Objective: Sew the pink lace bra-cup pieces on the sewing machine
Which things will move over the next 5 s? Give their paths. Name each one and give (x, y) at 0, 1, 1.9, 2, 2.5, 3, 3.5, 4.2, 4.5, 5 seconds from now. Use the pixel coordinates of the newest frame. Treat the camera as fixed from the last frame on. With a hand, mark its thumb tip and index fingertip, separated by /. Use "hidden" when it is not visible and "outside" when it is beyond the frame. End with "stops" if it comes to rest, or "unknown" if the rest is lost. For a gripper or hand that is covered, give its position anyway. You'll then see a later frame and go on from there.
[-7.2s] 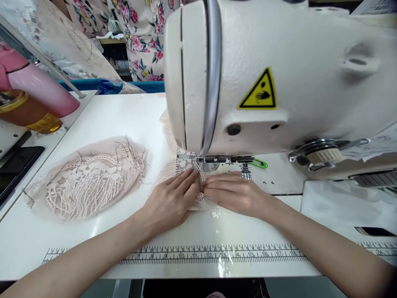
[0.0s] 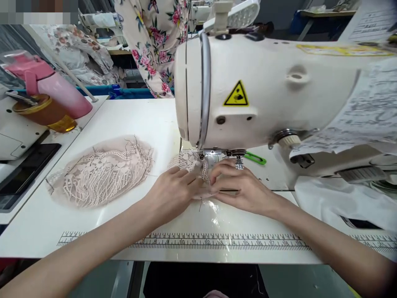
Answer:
pink lace bra-cup piece: (192, 172) (191, 171) (188, 168) (186, 169) (184, 167) (184, 164) (185, 164) (185, 161) (183, 161) (181, 158)
left hand: (195, 185)/(199, 185) (198, 180)/(197, 183) (189, 177)/(200, 166) (188, 176)/(199, 166) (183, 173)/(197, 163) (186, 179)/(197, 161) (190, 179)/(197, 161) (194, 178)/(202, 164) (193, 178)/(202, 169) (190, 175)/(198, 166)
right hand: (213, 192)/(216, 196) (216, 179)/(210, 182) (213, 182)/(205, 183) (211, 183)/(202, 185) (207, 180)/(199, 183) (210, 175)/(201, 178) (219, 172)/(205, 173) (216, 170)/(205, 168) (217, 170)/(204, 168) (209, 174)/(199, 175)

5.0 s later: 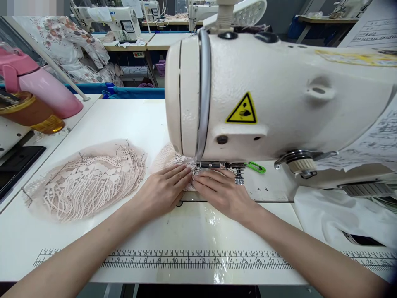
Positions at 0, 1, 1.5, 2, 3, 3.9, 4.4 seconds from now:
left hand: (185, 185)/(194, 175) (189, 186)/(194, 171) (193, 187)/(197, 172) (192, 187)/(199, 180) (183, 183)/(188, 170) (183, 182)/(184, 190) (186, 189)/(198, 176)
right hand: (206, 184)/(195, 184) (212, 180)/(199, 183) (219, 178)/(203, 176) (221, 176)/(203, 175) (204, 183)/(198, 184) (202, 184)/(196, 188) (198, 187)/(193, 190)

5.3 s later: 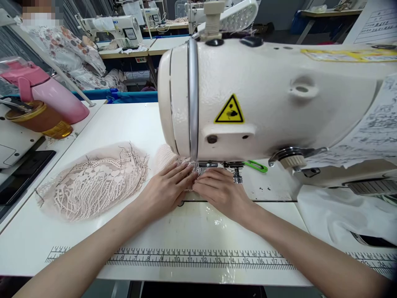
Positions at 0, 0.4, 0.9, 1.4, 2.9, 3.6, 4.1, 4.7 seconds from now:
pink lace bra-cup piece: (176, 164) (174, 163) (174, 163) (173, 160) (171, 161) (171, 158) (170, 158) (168, 155)
left hand: (186, 186)/(198, 174) (190, 186)/(199, 172) (191, 188)/(200, 174) (192, 186)/(201, 171) (185, 183)/(194, 171) (191, 186)/(195, 173) (192, 183)/(195, 169) (180, 178)/(183, 161)
right hand: (200, 185)/(194, 191) (204, 182)/(198, 187) (214, 177)/(205, 181) (210, 173)/(198, 175) (203, 183)/(198, 170) (201, 183)/(198, 174) (203, 181)/(199, 169) (207, 179)/(204, 166)

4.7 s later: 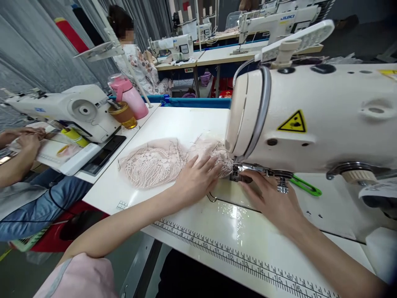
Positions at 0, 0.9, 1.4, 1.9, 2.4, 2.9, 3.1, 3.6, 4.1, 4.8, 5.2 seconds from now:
pink lace bra-cup piece: (152, 162) (227, 219) (214, 218) (212, 197) (212, 190) (210, 190) (210, 189) (218, 182) (220, 178) (224, 181) (218, 178)
left hand: (217, 176)/(222, 162) (245, 267)/(245, 269) (223, 208)/(225, 202) (230, 195)/(239, 182) (231, 188)/(237, 175) (229, 186)/(236, 176) (230, 186)/(237, 174) (231, 197)/(233, 182) (207, 194)/(209, 193) (226, 184)/(232, 186) (224, 188)/(238, 181)
right hand: (244, 184)/(242, 172) (251, 182)/(243, 175) (256, 191)/(241, 199) (262, 188)/(242, 189) (259, 189)/(240, 182) (258, 186)/(240, 182) (255, 186)/(240, 182) (255, 184)/(241, 182) (244, 193)/(239, 194) (244, 190)/(235, 192) (244, 192)/(234, 194)

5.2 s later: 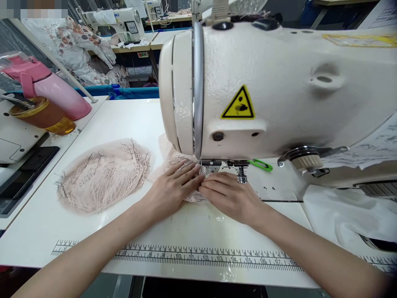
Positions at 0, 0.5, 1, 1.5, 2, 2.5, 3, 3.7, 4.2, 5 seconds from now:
pink lace bra-cup piece: (185, 176) (183, 175) (183, 173) (184, 170) (185, 169) (183, 168) (180, 167) stops
left hand: (191, 187)/(204, 176) (181, 187)/(201, 174) (185, 187)/(201, 171) (193, 188)/(201, 171) (194, 185)/(202, 171) (186, 185)/(202, 176) (187, 182)/(198, 172) (188, 186)/(198, 171) (190, 187)/(200, 172) (188, 182)/(202, 172)
right hand: (210, 186)/(201, 190) (202, 188)/(196, 190) (209, 183)/(200, 187) (216, 178)/(205, 182) (220, 174)/(211, 177) (213, 179)/(202, 181) (205, 183)/(198, 186) (211, 179)/(204, 181) (212, 177)/(206, 174) (218, 175)/(205, 170)

